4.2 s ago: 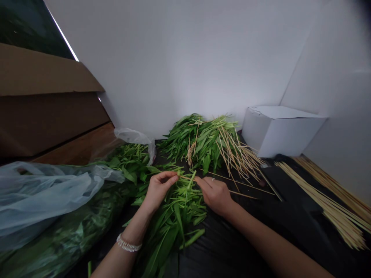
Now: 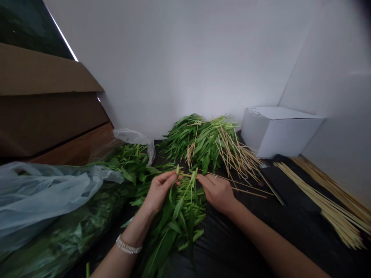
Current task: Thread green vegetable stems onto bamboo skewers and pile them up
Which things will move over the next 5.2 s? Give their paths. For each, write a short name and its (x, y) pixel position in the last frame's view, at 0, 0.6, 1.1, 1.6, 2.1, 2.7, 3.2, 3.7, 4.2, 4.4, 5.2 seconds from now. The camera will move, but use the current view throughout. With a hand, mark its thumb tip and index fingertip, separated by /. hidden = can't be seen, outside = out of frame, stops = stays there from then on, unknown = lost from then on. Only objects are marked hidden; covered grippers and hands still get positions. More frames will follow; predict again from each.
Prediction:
bamboo skewer: (223, 185) (223, 189) (222, 191) (219, 193) (229, 175) (226, 177) (220, 183) (221, 184) (221, 185) (220, 185) (221, 189)
leafy green stem: (175, 185) (175, 187) (176, 188) (181, 192) (208, 169) (201, 172) hidden hidden hidden hidden hidden
leafy green stem: hidden hidden hidden hidden (174, 196) (163, 192) (167, 193) (167, 192) (168, 193) (168, 193) (171, 196)
left hand: (177, 176)/(179, 172) (180, 178)/(180, 176) (181, 180)/(181, 179) (186, 182)/(187, 183) (182, 186)/(184, 187) (171, 176)/(174, 173) (176, 177)/(178, 171) (174, 175)/(175, 170) (176, 176)/(175, 175) (176, 176)/(175, 174) (179, 179)/(177, 177)
right hand: (204, 182)/(197, 176) (203, 185)/(196, 179) (202, 186)/(194, 180) (199, 187)/(191, 183) (220, 170)/(214, 165) (214, 172)/(210, 168) (207, 180)/(200, 175) (206, 182)/(197, 177) (205, 184)/(196, 178) (206, 184)/(196, 177) (203, 186)/(194, 180)

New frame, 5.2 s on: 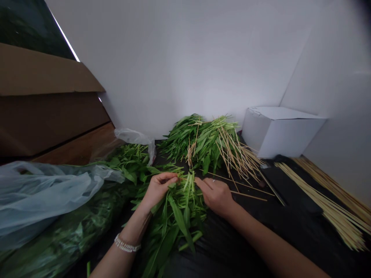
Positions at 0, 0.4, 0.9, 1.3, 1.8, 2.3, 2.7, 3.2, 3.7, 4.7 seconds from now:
bamboo skewer: (221, 189) (222, 189) (237, 165) (237, 168) (234, 171) (232, 174) (218, 181) (221, 186) (221, 189) (219, 191)
leafy green stem: (172, 195) (176, 197) (207, 161) (203, 160) (201, 161) (197, 161) hidden hidden hidden hidden
leafy green stem: hidden hidden hidden hidden (170, 194) (162, 194) (164, 192) (167, 193) (168, 194) (170, 196)
left hand: (180, 179)/(178, 177) (184, 182)/(185, 180) (168, 173)/(181, 179) (177, 178)/(185, 179) (181, 186)/(180, 187) (174, 175)/(174, 174) (171, 172)/(170, 169) (177, 176)/(175, 173) (178, 178)/(176, 175) (182, 179)/(180, 179)
right hand: (204, 186)/(195, 180) (202, 187)/(195, 180) (231, 165)/(227, 158) (228, 166)/(224, 160) (225, 167)/(221, 161) (222, 168)/(217, 163) (208, 182)/(201, 177) (205, 185)/(196, 179) (203, 186)/(195, 179) (202, 187)/(194, 180)

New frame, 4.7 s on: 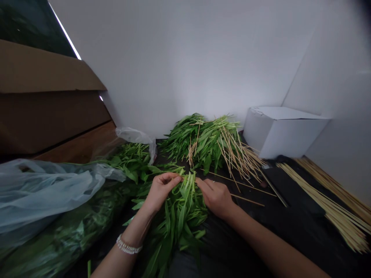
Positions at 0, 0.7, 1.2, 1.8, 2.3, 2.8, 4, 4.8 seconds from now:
bamboo skewer: (221, 191) (219, 193) (219, 191) (194, 164) (252, 125) (253, 115) (229, 144) hidden
bamboo skewer: (244, 185) (244, 185) (244, 185) (244, 185) (244, 185) (244, 185) (241, 187) (220, 180)
leafy green stem: (171, 195) (171, 196) (173, 196) (161, 185) (237, 93) (280, 62) hidden hidden
left hand: (183, 178)/(181, 178) (183, 180)/(182, 181) (185, 181)/(184, 182) (163, 167)/(168, 166) (179, 178)/(185, 177) (182, 182)/(187, 180) (176, 176)/(175, 180) (180, 185)/(180, 186)
right hand: (203, 187)/(195, 180) (202, 188)/(194, 183) (201, 188)/(193, 183) (218, 167)/(214, 163) (244, 150)/(241, 146) (245, 134)/(243, 133) (219, 178)/(216, 179) (207, 175)/(203, 171)

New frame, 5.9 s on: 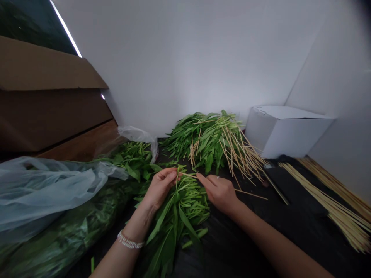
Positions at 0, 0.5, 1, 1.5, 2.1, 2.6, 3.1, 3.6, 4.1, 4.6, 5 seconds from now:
bamboo skewer: (223, 186) (224, 187) (224, 186) (224, 189) (224, 190) (222, 192) (222, 191) (229, 180) (243, 175) (226, 184) (224, 189)
leafy green stem: (176, 190) (176, 191) (175, 191) (176, 192) (178, 192) (179, 193) (183, 187) (198, 175) (215, 178) (191, 185) (189, 188)
leafy green stem: hidden hidden hidden hidden hidden hidden hidden (173, 199) (168, 196) (171, 192) (172, 192)
left hand: (178, 173)/(177, 171) (179, 173)/(178, 170) (178, 173)/(177, 169) (179, 174)/(177, 171) (182, 176)/(181, 174) (183, 177)/(182, 176) (193, 192)/(194, 187) (190, 195)/(192, 190) (183, 181)/(187, 181) (179, 178)/(179, 173) (181, 176)/(180, 172)
right hand: (207, 182)/(197, 175) (208, 182)/(198, 174) (207, 182)/(198, 175) (206, 184)/(197, 176) (205, 186)/(196, 177) (204, 187)/(196, 179) (205, 186)/(196, 177) (217, 174)/(211, 168) (236, 168)/(232, 162) (211, 181)/(202, 174) (207, 184)/(198, 177)

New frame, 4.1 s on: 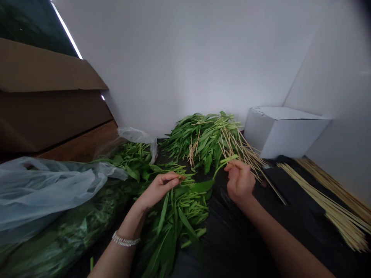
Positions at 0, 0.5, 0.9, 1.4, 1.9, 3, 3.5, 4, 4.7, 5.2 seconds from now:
bamboo skewer: (241, 175) (224, 184) (223, 188) (223, 188) (223, 189) (224, 191) (223, 192) (220, 189) (221, 187) (222, 189)
leafy green stem: (213, 178) (190, 185) (188, 188) (187, 188) (187, 188) (187, 189) (186, 190) (187, 191) stops
leafy green stem: (167, 196) (170, 192) (171, 192) (171, 192) (170, 192) (171, 193) (172, 193) (180, 192) (185, 190) (184, 191)
left hand: (182, 181)/(186, 181) (178, 178)/(178, 173) (180, 176)/(179, 172) (179, 174)/(178, 172) (178, 174)/(177, 172) (179, 175)/(176, 172) (181, 176)/(179, 174) (178, 173)/(181, 173) (180, 174)/(180, 171) (178, 172)/(178, 170)
right hand: (234, 168)/(230, 162) (209, 181)/(201, 174) (205, 184)/(197, 177) (205, 184)/(197, 177) (205, 184)/(197, 176) (204, 185)/(196, 178) (203, 186)/(195, 178) (205, 186)/(197, 182) (206, 183)/(201, 181) (204, 184)/(197, 177)

